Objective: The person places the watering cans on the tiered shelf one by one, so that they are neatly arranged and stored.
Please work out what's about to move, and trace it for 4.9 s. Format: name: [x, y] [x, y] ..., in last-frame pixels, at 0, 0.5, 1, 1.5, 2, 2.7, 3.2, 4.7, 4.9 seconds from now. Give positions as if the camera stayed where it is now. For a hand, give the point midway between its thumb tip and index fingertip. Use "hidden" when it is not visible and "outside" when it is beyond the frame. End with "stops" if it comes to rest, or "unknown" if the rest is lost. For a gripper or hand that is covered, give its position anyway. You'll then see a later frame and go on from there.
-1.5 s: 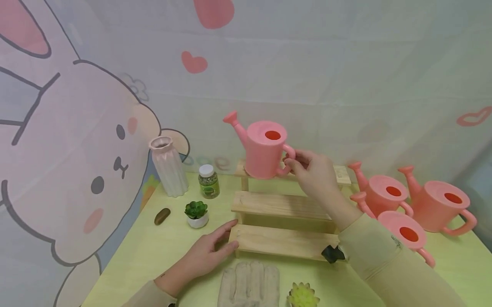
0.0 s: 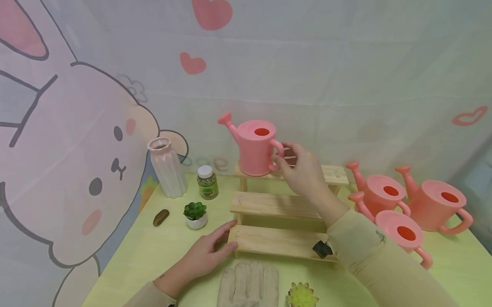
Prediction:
pink watering can: [398, 232] [398, 232] [398, 232] [398, 232] [398, 232] [394, 247] [395, 247] [370, 167] [357, 163]
right hand: [272, 151] [298, 158] [361, 188] [399, 214] [413, 236] [403, 251] [404, 254] [388, 183] [373, 177]

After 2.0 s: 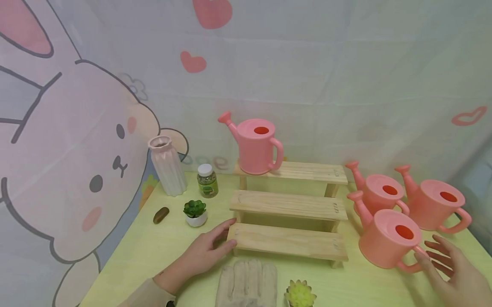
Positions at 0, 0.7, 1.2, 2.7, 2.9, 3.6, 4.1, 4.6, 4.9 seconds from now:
pink watering can: [389, 239] [390, 242] [391, 243] [368, 165] [355, 161] [328, 151] [323, 152] stops
right hand: [411, 235] [401, 249] [402, 252] [386, 182] [371, 176] [344, 159] [340, 158] [341, 159] [360, 169]

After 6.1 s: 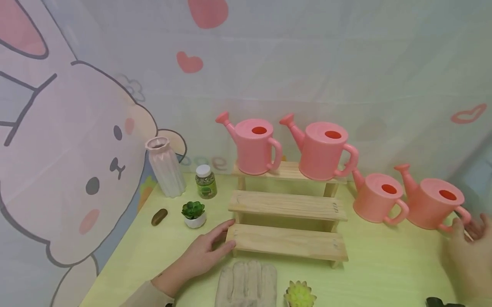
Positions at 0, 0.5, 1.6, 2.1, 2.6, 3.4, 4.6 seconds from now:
pink watering can: [433, 204] [432, 204] [460, 170] [443, 148] [321, 160] [257, 187] [250, 189]
right hand: [455, 212] [446, 217] [450, 194] [433, 188] [343, 189] [277, 199] [270, 199]

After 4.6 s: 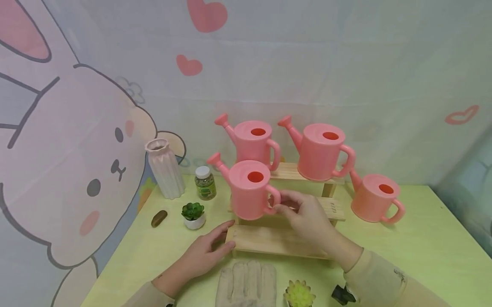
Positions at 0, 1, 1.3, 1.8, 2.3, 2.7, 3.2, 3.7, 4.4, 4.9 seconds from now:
pink watering can: [374, 199] [374, 199] [374, 199] [374, 199] [374, 199] [375, 198] [376, 199] [384, 180] hidden [350, 180]
right hand: [269, 199] [332, 199] [361, 199] [391, 200] [387, 204] [383, 206] [382, 208] [392, 196] [412, 197] [365, 209]

